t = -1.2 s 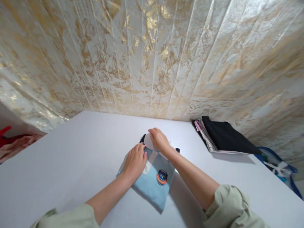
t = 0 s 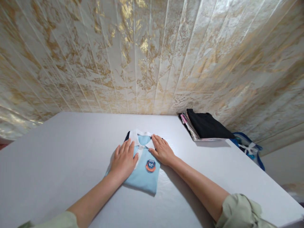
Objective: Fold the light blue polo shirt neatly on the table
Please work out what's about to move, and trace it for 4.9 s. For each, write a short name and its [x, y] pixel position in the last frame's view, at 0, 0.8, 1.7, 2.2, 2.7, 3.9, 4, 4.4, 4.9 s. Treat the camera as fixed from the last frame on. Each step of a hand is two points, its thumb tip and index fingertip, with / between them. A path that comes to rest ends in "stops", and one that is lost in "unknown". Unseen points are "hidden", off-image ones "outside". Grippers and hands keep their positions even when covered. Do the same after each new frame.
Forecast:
light blue polo shirt: [140, 161] [140, 158] [141, 156] [140, 157] [139, 167] [140, 164] [139, 163] [140, 163] [147, 160]
left hand: [136, 153]/[134, 142] [137, 148]/[134, 137] [123, 144]/[122, 137] [124, 142]/[124, 142] [130, 146]/[125, 148] [128, 137]/[129, 141] [127, 137]/[128, 142] [126, 139]/[127, 136] [133, 144]/[129, 146]
right hand: [149, 149]/[152, 136] [143, 149]/[149, 135] [158, 145]/[159, 136] [159, 144]/[158, 145] [156, 151]/[157, 152] [157, 143]/[157, 144] [157, 141]/[158, 144] [157, 141]/[158, 139] [161, 142]/[162, 132]

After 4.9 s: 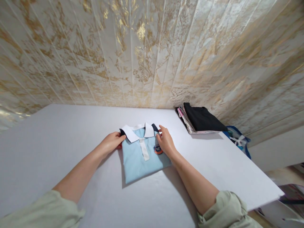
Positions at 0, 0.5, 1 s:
light blue polo shirt: [144, 152] [150, 152] [140, 136]
left hand: [130, 136]/[125, 139] [136, 135]/[134, 137] [119, 123]/[130, 130]
right hand: [158, 134]/[158, 125] [127, 154]/[132, 139] [149, 121]/[147, 121]

